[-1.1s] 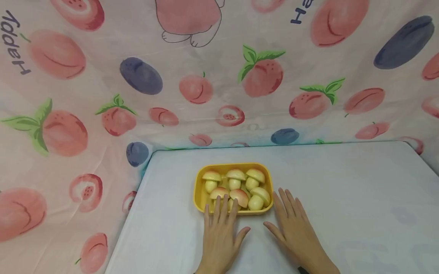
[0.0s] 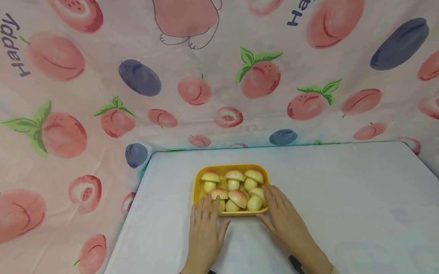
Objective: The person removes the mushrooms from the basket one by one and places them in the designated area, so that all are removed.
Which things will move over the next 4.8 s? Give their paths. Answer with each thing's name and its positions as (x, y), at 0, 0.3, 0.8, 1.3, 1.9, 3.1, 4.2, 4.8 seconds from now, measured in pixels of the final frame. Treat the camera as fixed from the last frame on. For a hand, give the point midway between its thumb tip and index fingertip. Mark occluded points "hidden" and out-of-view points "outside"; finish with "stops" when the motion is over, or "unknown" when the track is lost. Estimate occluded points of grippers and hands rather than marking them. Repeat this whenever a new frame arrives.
left hand: (226, 207) (220, 203) (213, 198) (205, 194) (200, 192) (197, 191) stops
right hand: (261, 199) (259, 198) (258, 196) (257, 194) (257, 192) (257, 192) (257, 190) (260, 186)

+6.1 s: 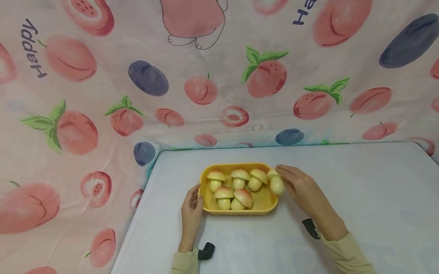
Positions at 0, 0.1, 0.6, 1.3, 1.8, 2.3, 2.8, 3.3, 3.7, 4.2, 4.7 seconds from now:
yellow toy mushroom: (276, 181) (277, 181) (283, 180) (285, 178) (287, 178) (288, 178) (288, 179) (286, 180) (286, 181) (287, 183) (293, 180)
right hand: (279, 175) (281, 175) (286, 173) (287, 172) (289, 172) (290, 173) (289, 171) (287, 172) (286, 173) (285, 172) (280, 172)

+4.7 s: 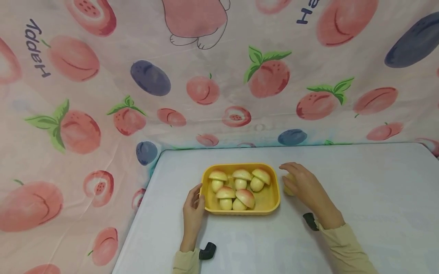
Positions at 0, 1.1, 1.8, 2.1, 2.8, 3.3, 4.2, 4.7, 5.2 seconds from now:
yellow toy mushroom: (259, 180) (259, 180) (258, 180) (258, 180) (258, 180) (258, 179) (259, 177) (263, 176) (268, 177)
right hand: (282, 173) (265, 177) (263, 177) (263, 177) (260, 176) (260, 175) (262, 173) (266, 173) (271, 173)

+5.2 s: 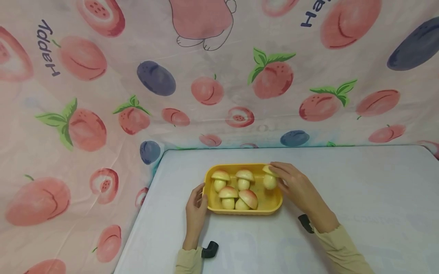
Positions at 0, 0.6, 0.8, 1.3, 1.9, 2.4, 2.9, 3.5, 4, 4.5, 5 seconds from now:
yellow toy mushroom: (270, 177) (277, 177) (281, 177) (289, 176) (295, 177) (301, 178) (307, 179) (309, 182) (311, 183) stops
right hand: (274, 174) (281, 174) (284, 174) (293, 174) (300, 175) (307, 176) (313, 178) (316, 180) stops

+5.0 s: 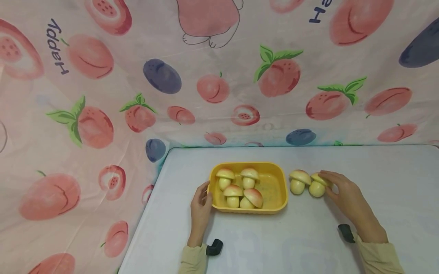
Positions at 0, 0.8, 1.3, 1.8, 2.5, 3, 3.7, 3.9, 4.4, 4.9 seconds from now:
right hand: (322, 181) (321, 181) (318, 178) (313, 178) (304, 180) (295, 181) (285, 183) (281, 182) (271, 184) (262, 187)

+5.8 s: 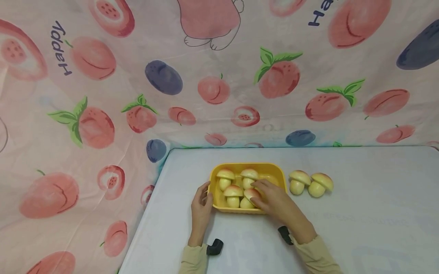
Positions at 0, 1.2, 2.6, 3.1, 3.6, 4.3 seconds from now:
yellow toy mushroom with a pink cap: (250, 199) (250, 199) (263, 193) (275, 192) (287, 190) (311, 189)
right hand: (252, 192) (251, 195) (264, 187) (275, 184) (287, 184) (310, 184)

